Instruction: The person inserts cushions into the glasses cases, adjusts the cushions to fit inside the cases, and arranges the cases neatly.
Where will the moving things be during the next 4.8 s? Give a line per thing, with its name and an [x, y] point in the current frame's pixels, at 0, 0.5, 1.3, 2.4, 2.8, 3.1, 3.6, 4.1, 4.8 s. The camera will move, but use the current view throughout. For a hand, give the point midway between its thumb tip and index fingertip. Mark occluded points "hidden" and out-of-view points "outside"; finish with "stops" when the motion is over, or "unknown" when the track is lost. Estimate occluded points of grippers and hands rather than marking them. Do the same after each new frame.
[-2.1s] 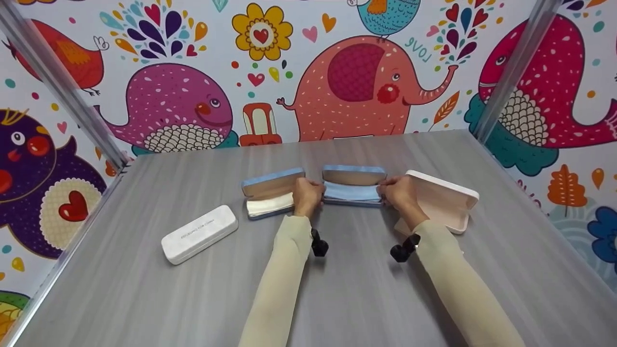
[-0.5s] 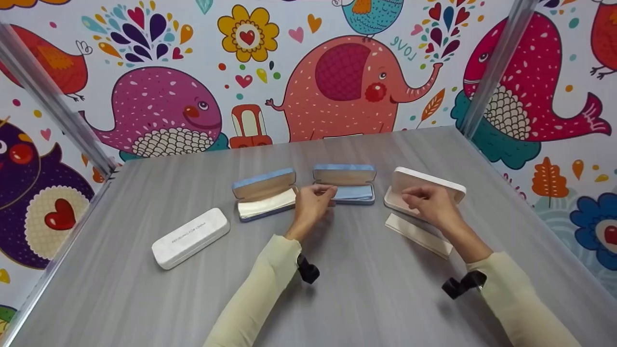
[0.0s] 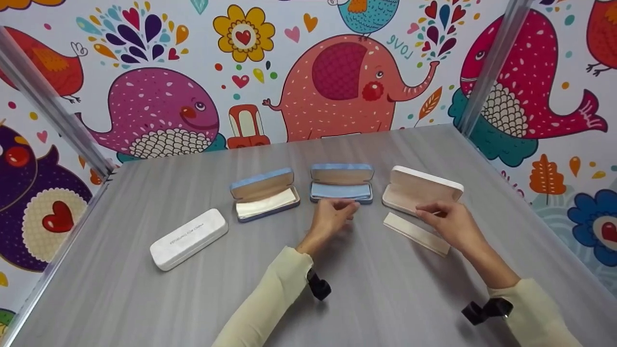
cream folded cloth cushion: [416, 234] [416, 234] [416, 235] [420, 233] [418, 233] [418, 227] [415, 215] [415, 209] [420, 205]
left hand: [357, 208] [375, 222] [388, 217] [395, 222] [391, 221] [389, 218] [385, 208] [387, 198] [393, 193]
right hand: [417, 215] [430, 230] [438, 244] [440, 250] [438, 246] [438, 238] [434, 224] [435, 218] [442, 211]

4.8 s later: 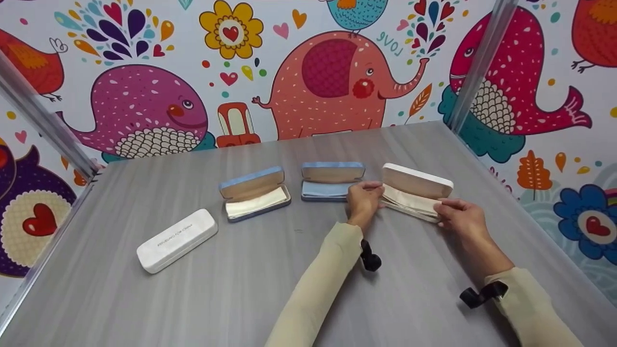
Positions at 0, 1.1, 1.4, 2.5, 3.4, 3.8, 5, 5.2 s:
left hand: [383, 191] [381, 189] [372, 190] [271, 166] unknown
right hand: [433, 208] [439, 206] [430, 200] [377, 159] [368, 131] [372, 131] [339, 147] [328, 150]

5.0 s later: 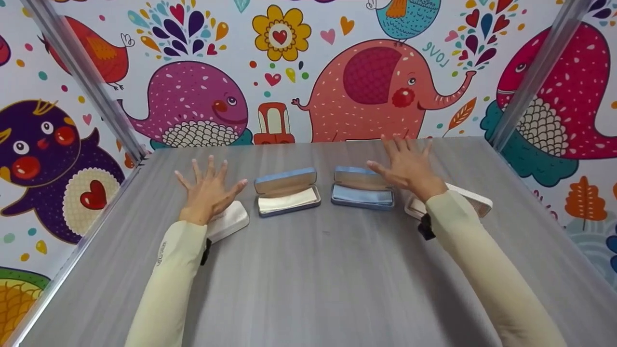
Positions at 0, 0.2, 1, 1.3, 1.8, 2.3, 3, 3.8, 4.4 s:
left hand: [235, 175] [228, 179] [245, 180] [250, 179] [254, 180] [257, 182] [256, 185] [258, 187] [261, 188]
right hand: [375, 154] [364, 156] [324, 159] [317, 160] [310, 164] [313, 174] [312, 197] [315, 180] [313, 178]

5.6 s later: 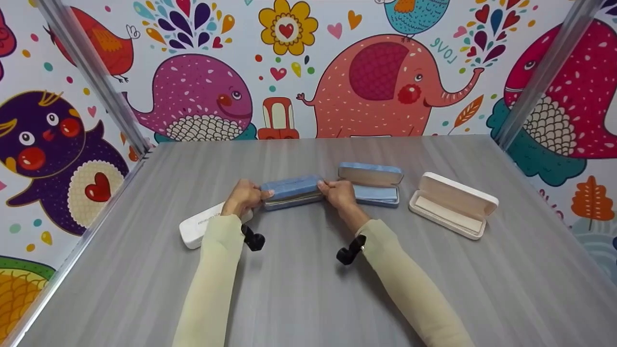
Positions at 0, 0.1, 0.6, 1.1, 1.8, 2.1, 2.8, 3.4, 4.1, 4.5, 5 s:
left hand: [268, 199] [267, 200] [268, 200] [271, 203] [310, 176] [322, 169] [340, 170] [342, 171] [345, 174] [344, 177] [342, 185]
right hand: [319, 188] [319, 188] [321, 189] [320, 190] [377, 166] [394, 161] [405, 165] [397, 173] [398, 180] [396, 183] [395, 187]

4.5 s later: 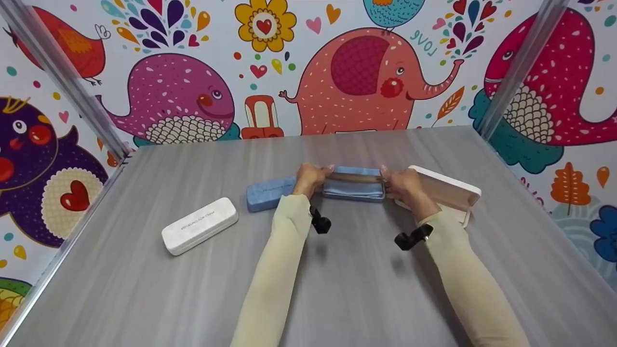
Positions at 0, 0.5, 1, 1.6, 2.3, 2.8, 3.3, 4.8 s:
left hand: [330, 174] [328, 182] [328, 189] [325, 189] [331, 186] [374, 171] [412, 173] [413, 182]
right hand: [381, 177] [381, 182] [382, 188] [382, 190] [389, 187] [443, 177] [481, 180] [474, 199]

